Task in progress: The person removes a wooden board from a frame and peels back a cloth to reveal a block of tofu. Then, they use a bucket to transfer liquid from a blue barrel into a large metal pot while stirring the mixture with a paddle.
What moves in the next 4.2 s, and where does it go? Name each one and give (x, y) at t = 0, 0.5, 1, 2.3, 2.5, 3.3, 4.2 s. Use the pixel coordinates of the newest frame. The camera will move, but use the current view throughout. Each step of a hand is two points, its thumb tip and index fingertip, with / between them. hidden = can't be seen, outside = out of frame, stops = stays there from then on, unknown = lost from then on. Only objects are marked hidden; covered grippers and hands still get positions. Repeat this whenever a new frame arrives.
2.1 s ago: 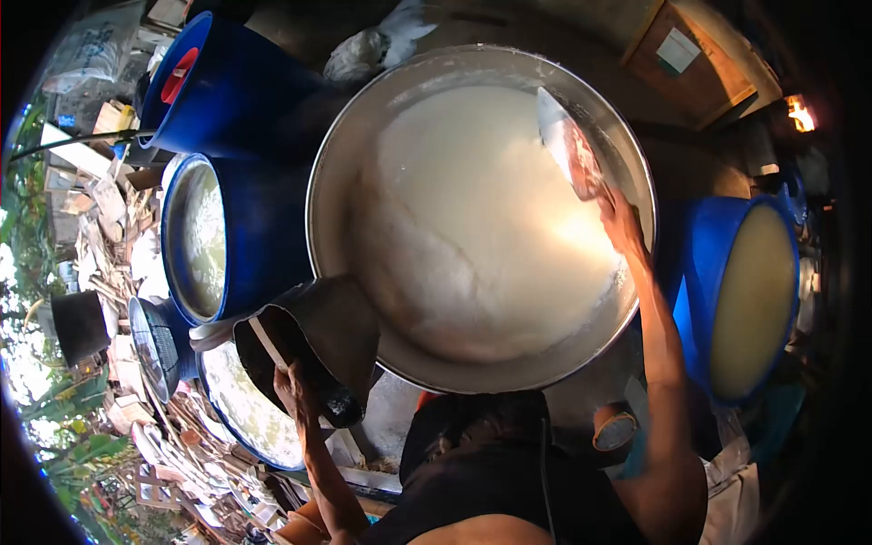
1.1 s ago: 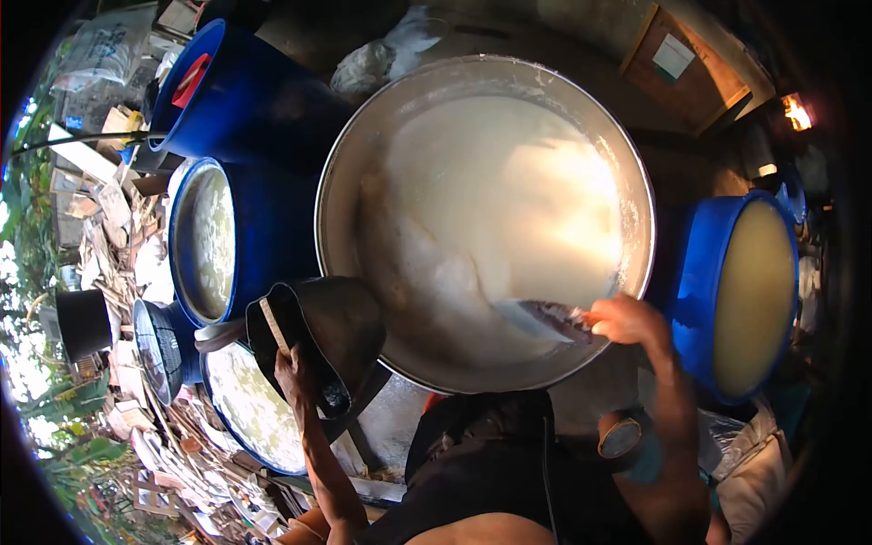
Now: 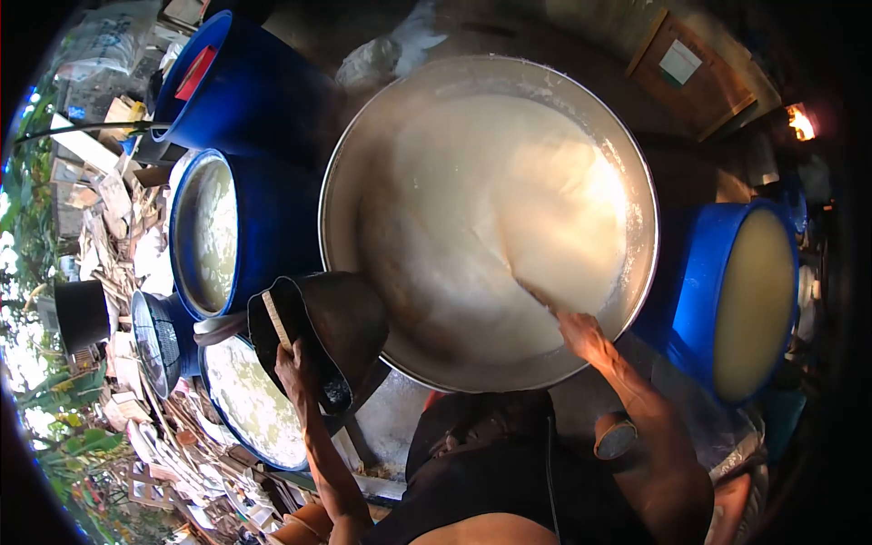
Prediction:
black bucket with wooden crossbar handle: (316, 338) (319, 335) (318, 336) (169, 247) (185, 244) (212, 246) (178, 301)
stirring paddle with flat blade: (535, 293) (569, 174) (522, 208) (478, 335) (448, 336) (470, 329) (554, 302)
left hand: (297, 336)/(298, 342) (297, 333)/(297, 341) (297, 333)/(297, 341) (192, 237)/(184, 234) (205, 237)/(197, 231) (215, 243)/(213, 245) (163, 298)/(164, 298)
right hand: (565, 321)/(566, 315) (603, 222)/(608, 225) (547, 235)/(548, 224) (476, 425)/(479, 432) (448, 428)/(449, 439) (476, 408)/(473, 420) (567, 381)/(565, 389)

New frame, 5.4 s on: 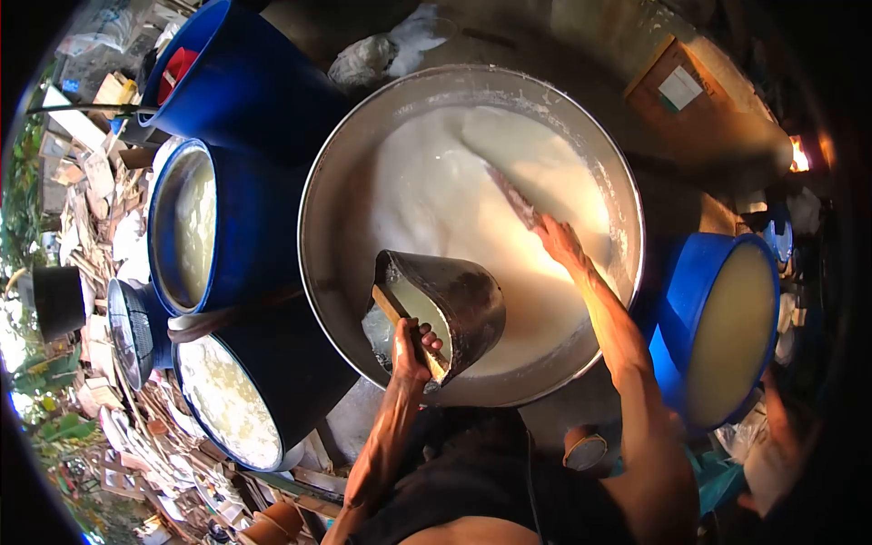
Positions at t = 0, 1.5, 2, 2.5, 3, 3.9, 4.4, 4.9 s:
black bucket with wooden crossbar handle: (439, 312) (434, 313) (432, 311) (431, 308) (432, 311) (431, 311) (425, 321) (418, 321)
stirring paddle with flat blade: (507, 191) (513, 293) (547, 218) (495, 199) (535, 330) (495, 218) (544, 332) (559, 177)
left hand: (410, 314)/(414, 319) (399, 320)/(403, 325) (395, 320)/(400, 326) (397, 319)/(400, 327) (395, 321)/(399, 329) (385, 329)/(408, 313) (380, 339)/(402, 322) (373, 341)/(395, 325)
right hand: (537, 229)/(545, 222) (538, 309)/(533, 296) (585, 269)/(589, 273) (522, 234)/(528, 228) (573, 340)/(573, 334) (524, 251)/(528, 246) (583, 346)/(586, 342) (574, 215)/(574, 218)

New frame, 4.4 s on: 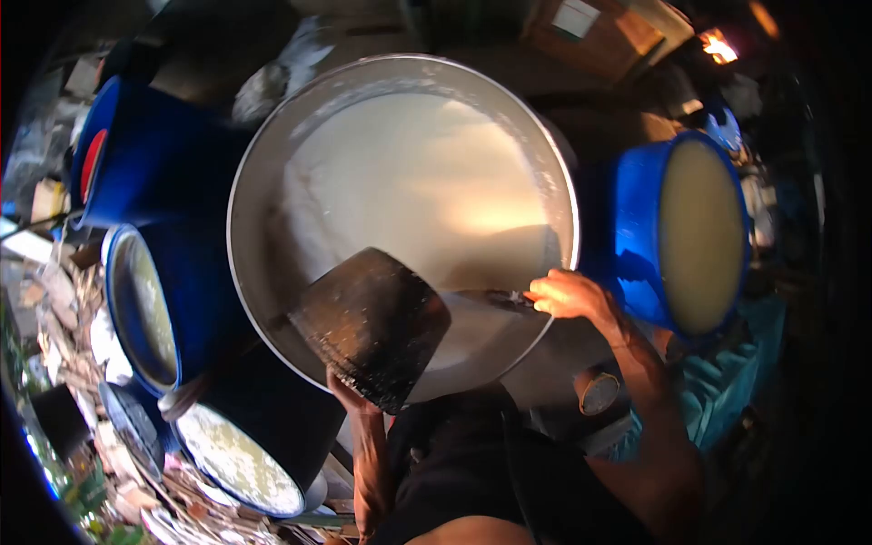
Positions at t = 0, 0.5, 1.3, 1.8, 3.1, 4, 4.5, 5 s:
black bucket with wooden crossbar handle: (371, 327) (366, 329) (368, 335) (360, 333) (351, 344) (278, 355) (108, 386) (124, 325)
stirring paddle with flat blade: (493, 298) (459, 142) (492, 299) (419, 143) (431, 143) (479, 332) (454, 329) (438, 329)
left hand: (334, 358)/(349, 335) (329, 362)/(346, 340) (338, 368)/(352, 348) (335, 366)/(346, 374) (322, 376)/(338, 357) (253, 385)/(261, 372) (96, 374)/(104, 370) (138, 306)/(130, 307)
right hand: (538, 300)/(541, 295) (486, 174)/(488, 177) (537, 290)/(539, 287) (454, 166)/(460, 167) (467, 166)/(470, 167) (522, 342)/(527, 330) (485, 392)/(487, 392) (469, 409)/(472, 406)

